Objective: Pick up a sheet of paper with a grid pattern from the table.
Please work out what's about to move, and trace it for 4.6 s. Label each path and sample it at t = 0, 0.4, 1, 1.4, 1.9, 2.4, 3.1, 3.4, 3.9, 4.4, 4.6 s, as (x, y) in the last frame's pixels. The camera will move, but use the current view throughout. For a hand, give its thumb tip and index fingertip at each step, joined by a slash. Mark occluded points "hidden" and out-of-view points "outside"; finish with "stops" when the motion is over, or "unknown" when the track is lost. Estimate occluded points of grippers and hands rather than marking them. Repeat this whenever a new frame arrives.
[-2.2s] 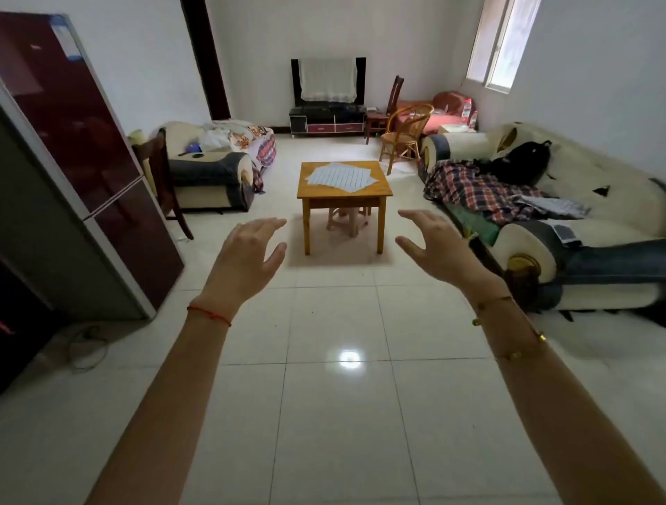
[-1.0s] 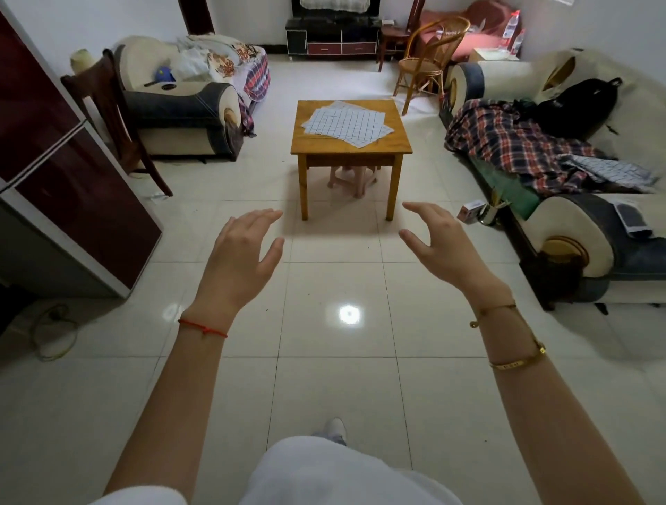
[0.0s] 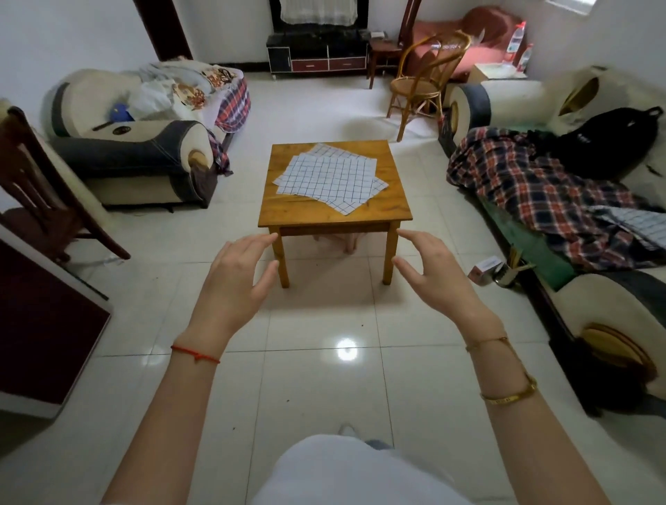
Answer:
white grid-patterned sheet: (329, 178) (329, 178) (329, 178) (329, 178) (329, 178) (329, 178) (329, 180) (330, 181) (328, 178) (331, 160) (334, 151)
left hand: (275, 263)/(274, 233) (292, 196)/(290, 175) (289, 130)/(288, 119) (292, 117)/(292, 108) (300, 122)/(301, 115) (294, 159)/(296, 153) (282, 193)/(283, 188) (282, 193)/(283, 189) (284, 190)/(285, 186) (306, 156)/(306, 156) (315, 142)/(314, 142)
right hand: (394, 258)/(399, 229) (378, 192)/(381, 171) (349, 127)/(352, 115) (349, 121)/(352, 112) (354, 128)/(355, 124) (340, 149)/(341, 147) (308, 188)/(308, 184) (311, 192)/(310, 188) (313, 181)/(312, 180) (311, 154)/(313, 153) (316, 139)/(318, 141)

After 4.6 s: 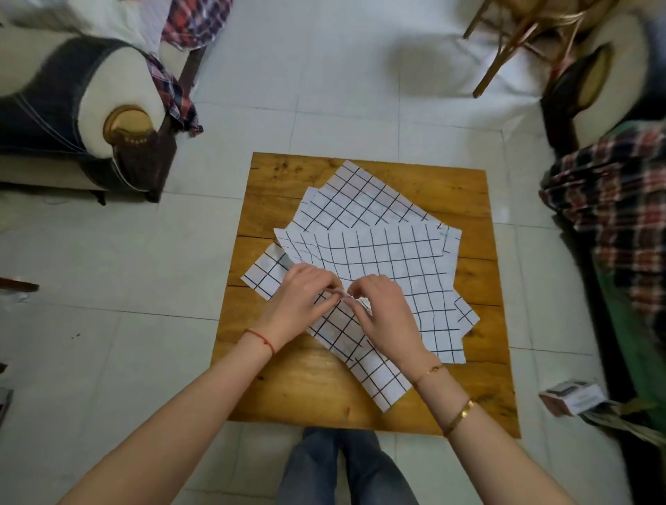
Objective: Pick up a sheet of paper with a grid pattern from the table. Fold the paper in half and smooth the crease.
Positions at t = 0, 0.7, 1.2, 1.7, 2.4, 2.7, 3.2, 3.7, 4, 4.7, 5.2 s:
white grid-patterned sheet: (383, 273) (434, 276) (422, 244) (418, 228) (425, 253) (420, 273) (393, 283) (380, 291) (377, 280) (370, 296) (362, 297)
left hand: (343, 296)/(339, 291) (384, 253)/(377, 249) (352, 169)/(342, 159) (322, 140)/(324, 124) (282, 227)/(288, 202) (299, 201)/(312, 173) (318, 171)/(325, 163) (318, 192)/(325, 189) (314, 216)/(320, 213) (297, 309)/(311, 311) (301, 292)/(311, 279)
right hand: (345, 297)/(350, 297) (518, 217)/(521, 221) outside outside outside outside (561, 190)/(560, 187) (496, 209)/(494, 210) (486, 226)/(483, 229) (449, 314)/(442, 317) (412, 293)/(412, 288)

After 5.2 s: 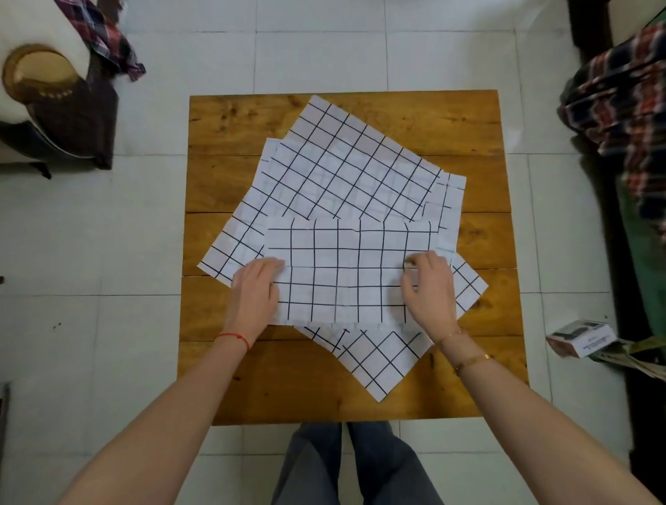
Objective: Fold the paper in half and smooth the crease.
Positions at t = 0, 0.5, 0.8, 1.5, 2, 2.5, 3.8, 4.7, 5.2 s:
white grid-patterned sheet: (349, 272) (348, 274) (346, 276) (347, 275) (344, 276) (345, 277) (397, 274) (392, 278) (391, 276)
left hand: (269, 281)/(281, 262) (295, 254)/(288, 224) (295, 258)/(288, 226) (296, 258)/(289, 226) (288, 258)/(277, 236) (275, 267)/(259, 272) (402, 277)/(406, 269) (351, 227)/(361, 221) (351, 230)/(356, 215)
right hand: (408, 270)/(407, 263) (307, 256)/(310, 228) (311, 257)/(317, 229) (396, 248)/(414, 223) (384, 254)/(387, 237) (349, 285)/(351, 255) (441, 244)/(441, 275) (429, 260)/(435, 270) (426, 261)/(434, 269)

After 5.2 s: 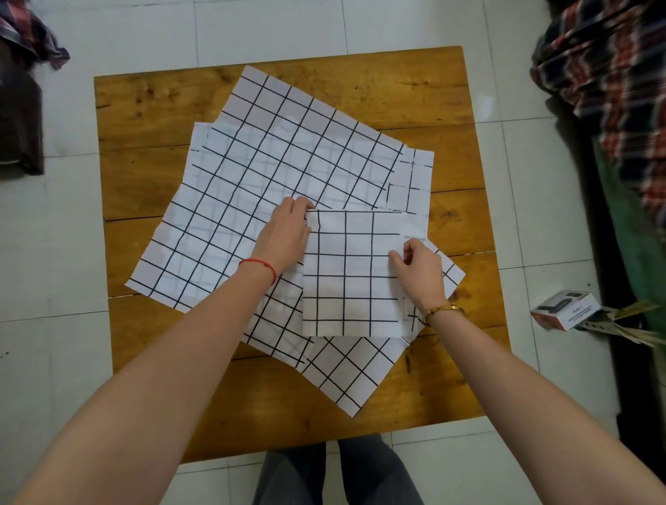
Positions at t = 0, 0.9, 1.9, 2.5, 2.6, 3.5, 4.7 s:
white grid-patterned sheet: (355, 273) (355, 273) (352, 274) (353, 276) (353, 276) (345, 277) (334, 294)
left hand: (304, 224)/(309, 206) (325, 259)/(310, 215) (305, 321)/(307, 286) (310, 332)/(314, 313) (303, 309)/(304, 291) (301, 276)/(292, 267) (272, 282)/(289, 271)
right hand: (394, 252)/(403, 261) (371, 249)/(376, 217) (346, 250)/(339, 219) (371, 244)/(372, 224) (397, 248)/(399, 239) (389, 267)/(396, 263) (390, 274)/(370, 277)

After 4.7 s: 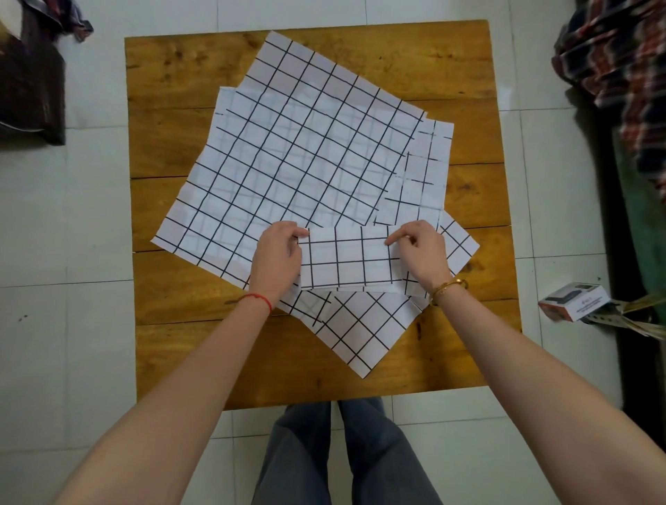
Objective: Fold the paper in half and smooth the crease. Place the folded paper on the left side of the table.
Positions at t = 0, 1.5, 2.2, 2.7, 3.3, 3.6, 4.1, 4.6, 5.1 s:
white grid-patterned sheet: (351, 258) (339, 264) (340, 267) (312, 264) (200, 327) (183, 348) (174, 357) stops
left hand: (292, 243)/(308, 234) (291, 275)/(282, 251) (303, 283)/(297, 281) (282, 278)/(275, 268) (170, 332)/(161, 315) (148, 361)/(145, 339) (140, 369)/(138, 345) (125, 359)/(127, 339) (180, 271)/(191, 248)
right hand: (407, 241)/(386, 243) (389, 241)/(388, 227) (349, 238)/(344, 233) (332, 255)/(342, 253) (229, 323)/(235, 327) (212, 348)/(216, 347) (204, 359)/(208, 358) (225, 339)/(228, 345) (302, 297)/(305, 287)

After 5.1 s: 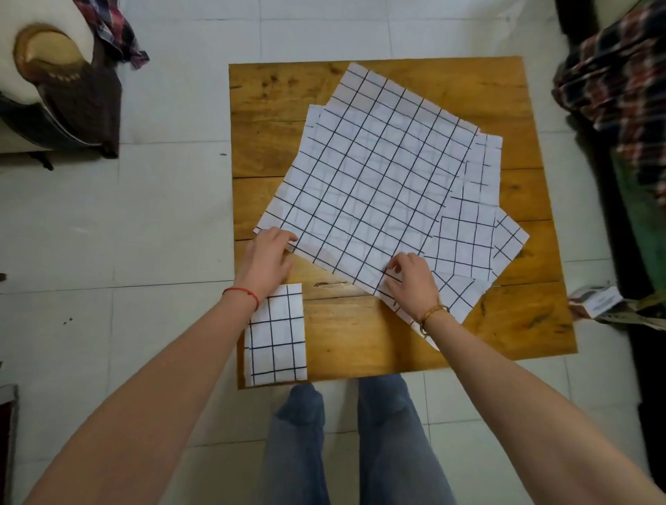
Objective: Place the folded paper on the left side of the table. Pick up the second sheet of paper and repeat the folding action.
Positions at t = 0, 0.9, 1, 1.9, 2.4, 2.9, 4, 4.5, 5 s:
white grid-patterned sheet: (367, 180) (373, 174) (375, 174) (413, 163) (481, 71) outside (566, 104) (456, 187) (425, 197)
left hand: (288, 254)/(295, 235) (293, 253)/(291, 236) (296, 246)/(294, 234) (356, 156)/(358, 154) outside unknown
right hand: (387, 278)/(390, 270) (401, 252)/(402, 254) (410, 242)/(411, 246) (516, 172)/(518, 176) outside unknown

